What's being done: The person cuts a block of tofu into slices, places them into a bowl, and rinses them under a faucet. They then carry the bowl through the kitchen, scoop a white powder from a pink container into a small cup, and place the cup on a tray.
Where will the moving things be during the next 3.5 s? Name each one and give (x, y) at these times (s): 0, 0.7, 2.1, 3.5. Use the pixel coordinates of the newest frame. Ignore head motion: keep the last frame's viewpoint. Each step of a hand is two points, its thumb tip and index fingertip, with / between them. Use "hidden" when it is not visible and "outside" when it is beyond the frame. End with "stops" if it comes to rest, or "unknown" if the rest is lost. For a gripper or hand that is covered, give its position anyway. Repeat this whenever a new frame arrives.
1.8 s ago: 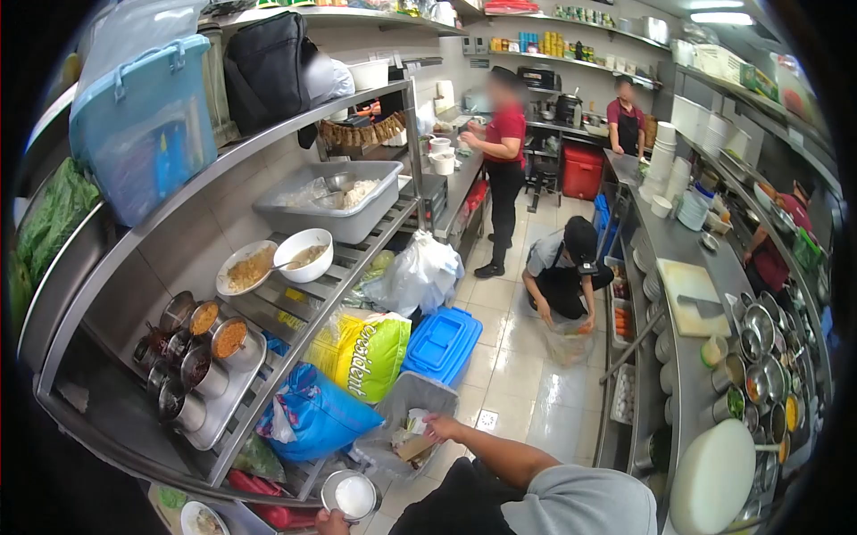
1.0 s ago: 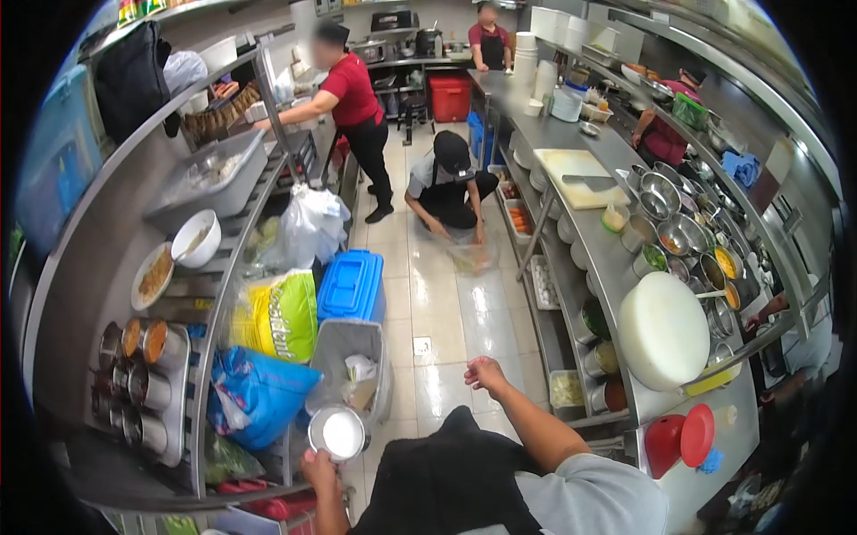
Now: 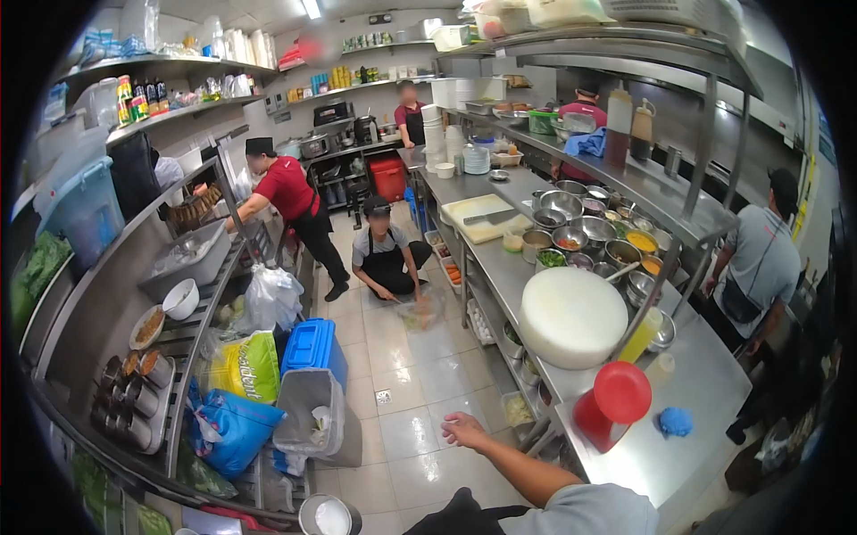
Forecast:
small metal cup: (328, 516) outside outside outside
left hand: outside/(319, 534) outside unknown
right hand: (442, 422)/(446, 417) (378, 530)/(382, 528) (239, 533)/(245, 519) (178, 481)/(179, 476)

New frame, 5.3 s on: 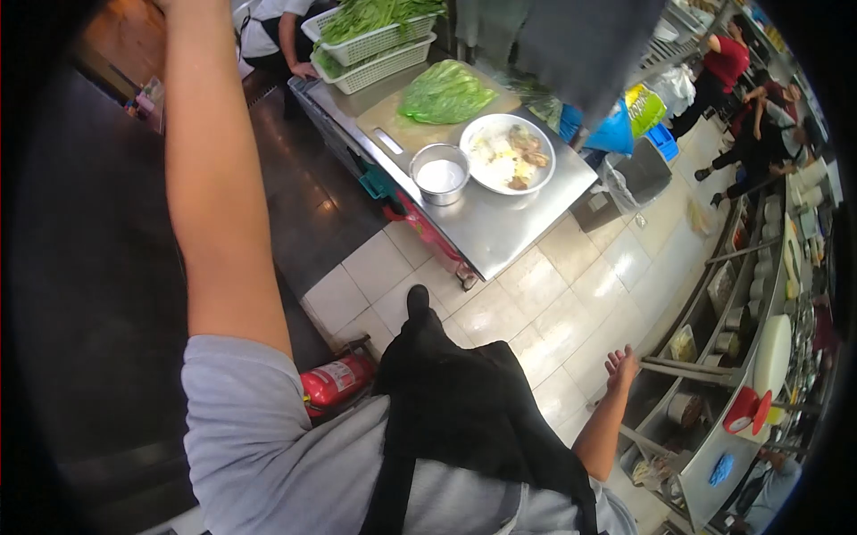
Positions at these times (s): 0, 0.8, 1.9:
left hand: outside (410, 228)/(419, 236) (427, 217)/(432, 217)
right hand: (628, 334)/(625, 338) (620, 83)/(625, 92) (572, 181)/(564, 181)

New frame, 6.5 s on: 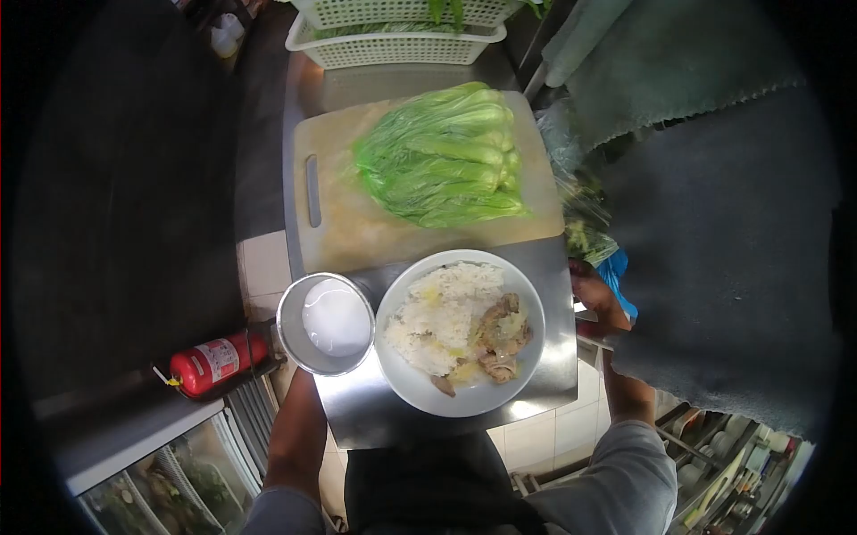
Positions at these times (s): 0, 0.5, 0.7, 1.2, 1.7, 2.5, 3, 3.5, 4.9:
pink plastic lid: (580, 301) (577, 315) (572, 284) (308, 309) (227, 328) (116, 193) (117, 18) outside outside
right hand: (556, 271)/(548, 263) (552, 246)/(544, 245) (553, 250)/(542, 242) (612, 321)/(599, 310) (332, 440)/(342, 430) (84, 311)/(89, 286) (98, 148)/(131, 114) (288, 27)/(299, 35) (293, 371)/(294, 364)

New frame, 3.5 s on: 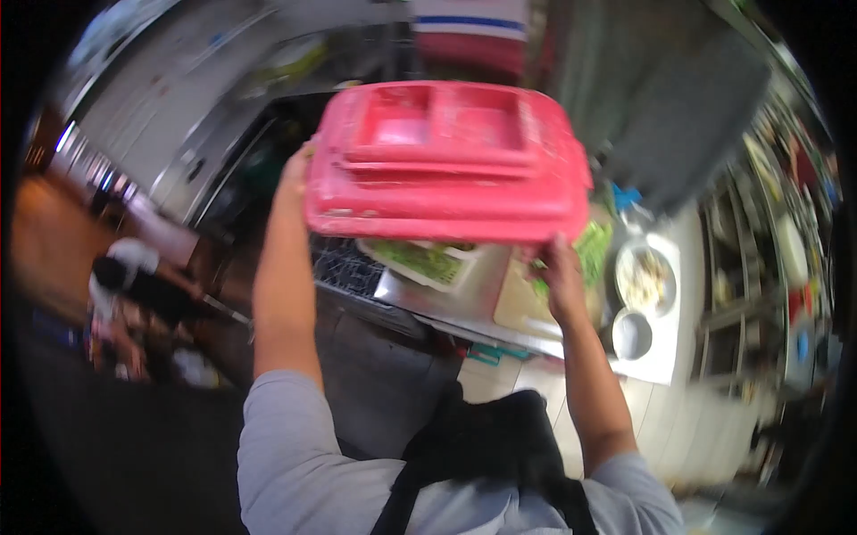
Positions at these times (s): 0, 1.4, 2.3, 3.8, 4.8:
small metal cup: (631, 334) (631, 334) (641, 350) stops
pink plastic lid: (449, 160) (467, 166) stops
left hand: (318, 137)/(331, 134) (345, 316)/(340, 321) (580, 391)/(577, 393) (584, 374)/(590, 372) (533, 366)/(539, 366)
right hand: (563, 232)/(534, 239) (638, 380)/(628, 387) (659, 354)/(656, 356) (633, 407)/(626, 407) (621, 375)/(610, 377)

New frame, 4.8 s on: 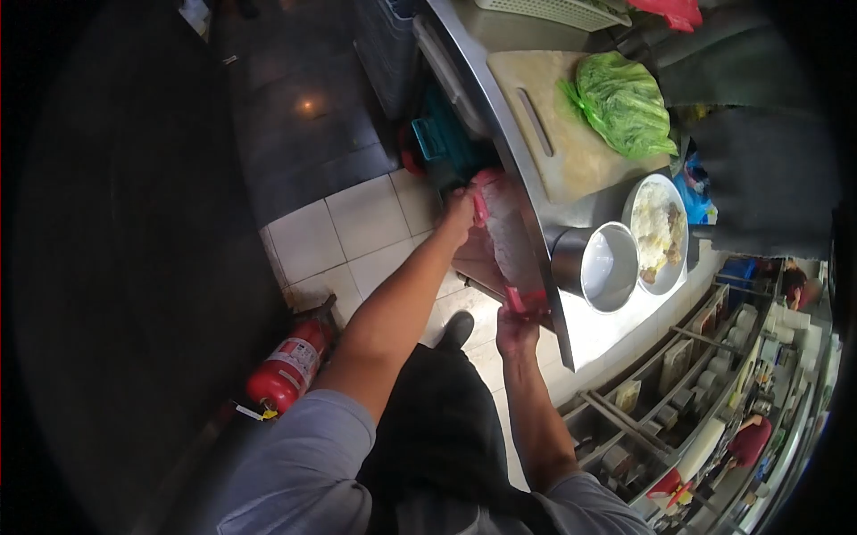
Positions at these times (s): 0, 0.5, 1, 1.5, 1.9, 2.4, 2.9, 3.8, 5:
small metal cup: (600, 266) (600, 266) (598, 265) (393, 241) (332, 288) (335, 286) (334, 295) (408, 290) (517, 239)
pink container of white powder: (503, 243) (494, 250) (484, 246) stops
left hand: (474, 178)/(479, 189) (450, 191)/(457, 200) (576, 244)/(561, 238) (363, 250)/(361, 245) (307, 296)/(302, 292) (309, 293)/(305, 289) (310, 302)/(303, 300) (382, 291)/(375, 288) (516, 235)/(521, 220)
right hand: (539, 298)/(527, 287) (510, 318)/(492, 314) (613, 298)/(595, 306) (506, 254)/(483, 261) (528, 251)/(518, 239) (531, 222)/(533, 223) (513, 219)/(513, 220) (526, 227)/(517, 228) (531, 276)/(540, 272)

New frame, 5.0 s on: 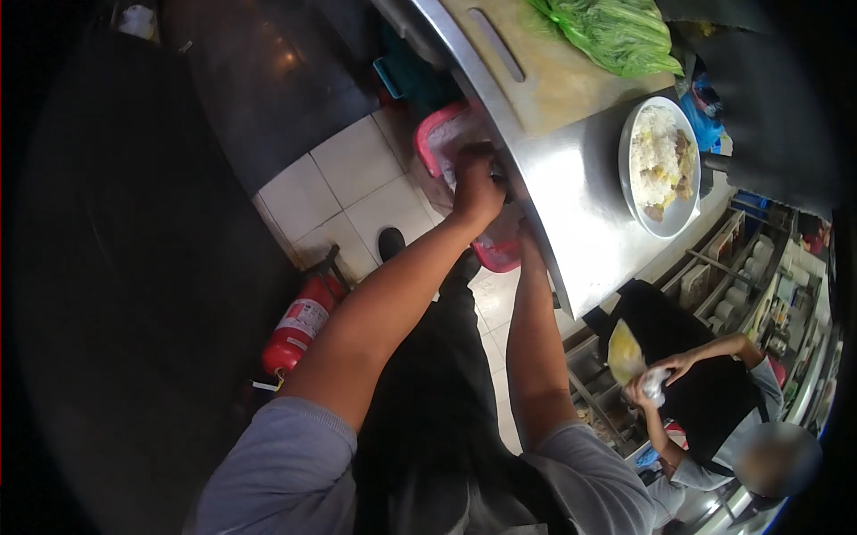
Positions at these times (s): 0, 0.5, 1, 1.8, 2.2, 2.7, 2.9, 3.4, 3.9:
small metal cup: (501, 174) (498, 173) (499, 172) (494, 171) (493, 176) (491, 177) (492, 180) (472, 210) (468, 217)
left hand: (497, 172)/(500, 155) (495, 172)/(502, 152) (495, 175)/(502, 152) (493, 176)/(485, 164) (488, 176)/(479, 167) (484, 173)/(474, 170) (479, 176)/(469, 174) (451, 210)/(438, 209) (441, 213)/(432, 210)
right hand: (526, 209)/(536, 204) (529, 220)/(535, 207) (529, 223)/(534, 212) (524, 216)/(516, 219) (527, 218)/(519, 219) (530, 207)/(523, 206) (533, 203)/(523, 200) (535, 216)/(521, 207) (491, 227)/(507, 199)

